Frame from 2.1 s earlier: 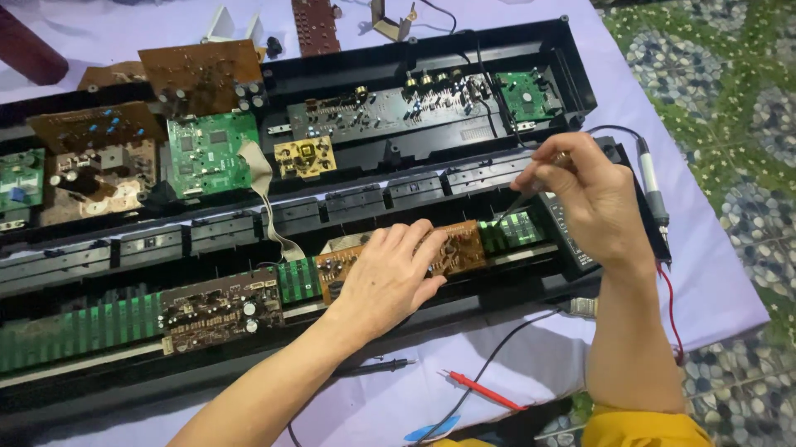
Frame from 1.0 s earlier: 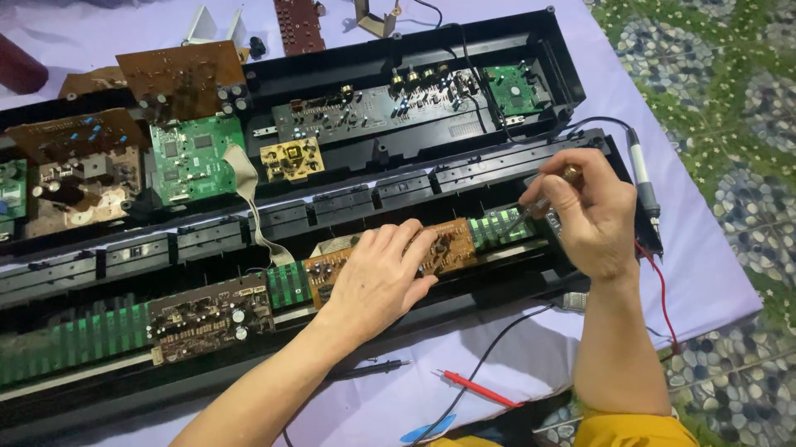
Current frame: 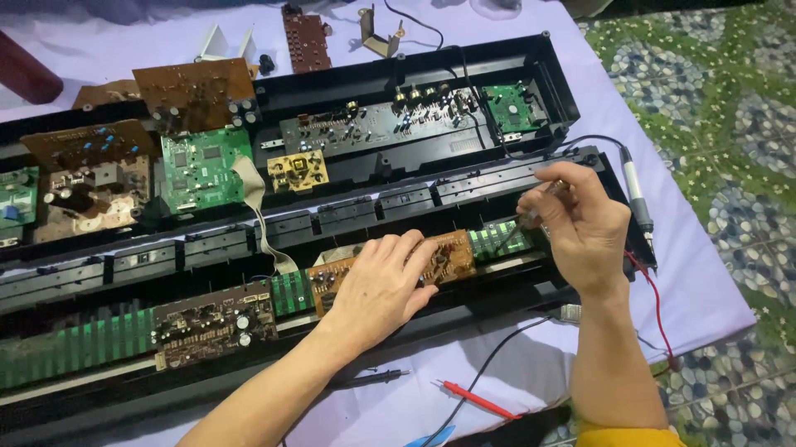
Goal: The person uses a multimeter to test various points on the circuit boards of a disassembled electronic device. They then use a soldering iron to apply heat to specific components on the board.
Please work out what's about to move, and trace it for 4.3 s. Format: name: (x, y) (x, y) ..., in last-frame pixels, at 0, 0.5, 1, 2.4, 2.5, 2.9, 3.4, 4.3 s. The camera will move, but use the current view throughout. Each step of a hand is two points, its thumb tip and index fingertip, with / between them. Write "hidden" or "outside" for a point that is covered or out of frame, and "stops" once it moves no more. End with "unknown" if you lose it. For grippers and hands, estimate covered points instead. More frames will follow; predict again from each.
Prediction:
slim metal screwdriver: (532, 212) (538, 212) (535, 213) (515, 237) (512, 238) (509, 235) (516, 231) (526, 217)
right hand: (534, 187)/(535, 175) (544, 184)/(551, 175) (543, 186)/(550, 177) (572, 192)/(550, 206) (566, 182)/(546, 213) (546, 185)/(527, 219) (533, 232)/(521, 221) (543, 208)/(537, 199)

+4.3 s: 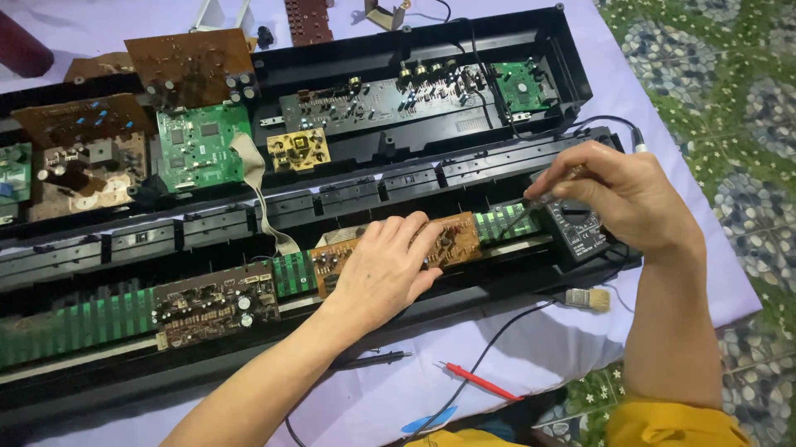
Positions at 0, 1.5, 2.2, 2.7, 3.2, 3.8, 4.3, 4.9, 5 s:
slim metal screwdriver: (539, 201) (512, 172) (537, 187) (527, 196) (561, 181) (557, 182) (553, 182) (531, 188) (524, 192)
left hand: (435, 269)/(436, 222) (449, 272)/(439, 223) (339, 308)/(322, 252) (330, 302)/(323, 253) (333, 302)/(329, 241) (329, 302)/(331, 248) (327, 302)/(330, 246) (336, 310)/(324, 251) (336, 311)/(323, 250)
right hand: (557, 192)/(551, 183) (540, 144)/(547, 138) (574, 142)/(572, 142) (555, 158)/(553, 150) (601, 146)/(599, 139) (583, 150)/(586, 140) (575, 148)/(577, 139) (586, 120)/(564, 148) (575, 119)/(560, 149)

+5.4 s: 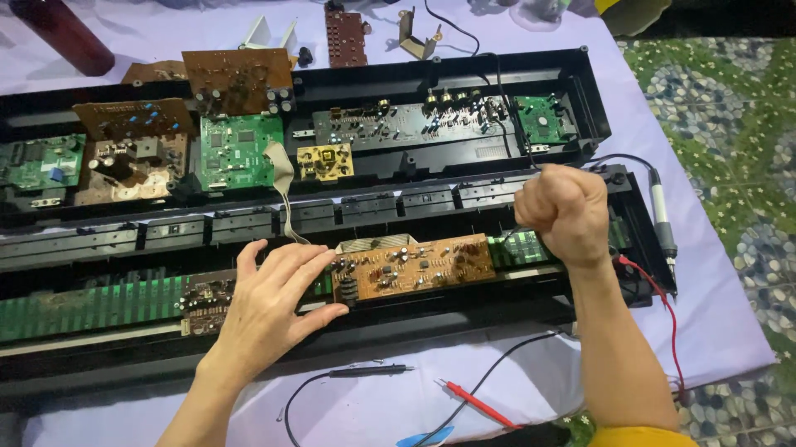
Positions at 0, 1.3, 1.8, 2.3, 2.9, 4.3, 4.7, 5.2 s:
slim metal screwdriver: (515, 230) (523, 224) (539, 206) (537, 205) (545, 210) (549, 205) (525, 227) (527, 228)
right hand: (543, 181)/(563, 215) (566, 163)/(552, 203) (577, 157)/(557, 165) (565, 150)/(539, 177) (587, 153)/(551, 181) (591, 155)/(561, 172) (550, 174)/(554, 217) (572, 167)/(542, 211)

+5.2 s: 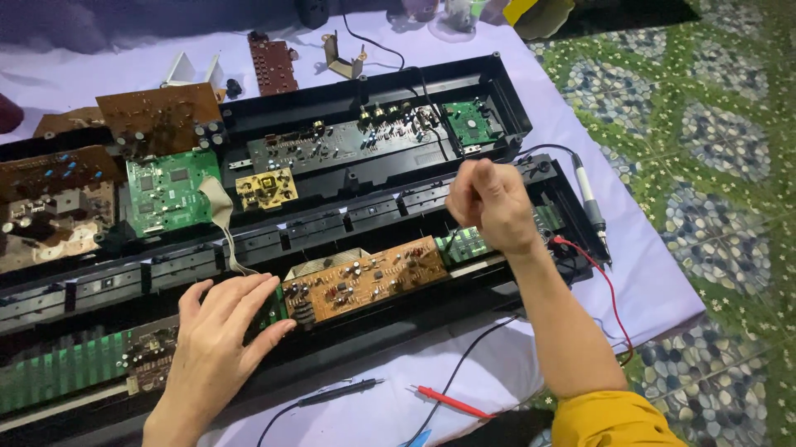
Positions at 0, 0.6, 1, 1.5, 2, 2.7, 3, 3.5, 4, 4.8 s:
slim metal screwdriver: (458, 227) (459, 224) (468, 205) (475, 211) (473, 212) (475, 212) (478, 214) (476, 212) (473, 207) (472, 206)
right hand: (485, 166)/(469, 209) (467, 218)/(441, 209) (458, 187)/(463, 161) (482, 201)/(476, 186) (491, 208)/(464, 181) (487, 204)/(470, 166) (492, 203)/(481, 193) (493, 204)/(469, 176) (473, 186)/(480, 171) (468, 190)/(476, 173)

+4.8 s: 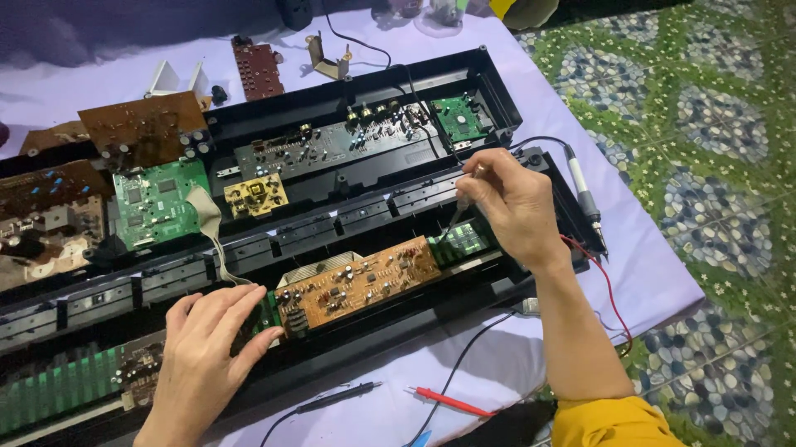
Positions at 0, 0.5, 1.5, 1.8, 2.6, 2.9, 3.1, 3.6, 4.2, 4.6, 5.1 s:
right hand: (456, 188)/(463, 170) (481, 191)/(469, 183) (479, 207)/(460, 180) (476, 209)/(460, 185) (477, 209)/(458, 185) (466, 201)/(466, 195) (464, 200)/(463, 187) (471, 200)/(460, 173) (476, 214)/(455, 188) (478, 212)/(458, 190) (468, 197)/(463, 184)

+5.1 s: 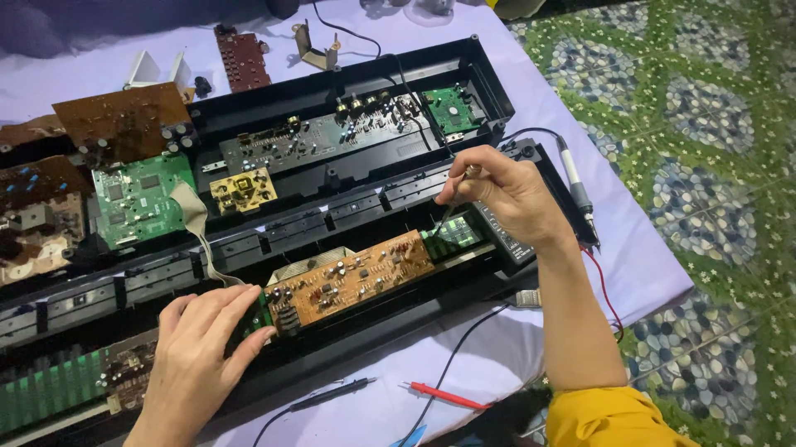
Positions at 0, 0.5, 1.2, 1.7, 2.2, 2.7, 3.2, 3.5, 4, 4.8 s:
slim metal screwdriver: (455, 201) (484, 177) (472, 206) (469, 213) (463, 227) (471, 213) (457, 230) (465, 223) (470, 218) (466, 214)
right hand: (458, 187)/(453, 175) (498, 160)/(499, 144) (480, 185)/(473, 173) (475, 195)/(469, 183) (488, 174)/(486, 193) (489, 166)/(468, 194) (489, 171)/(464, 199) (494, 167)/(481, 187) (506, 155)/(486, 173) (464, 192)/(453, 180)

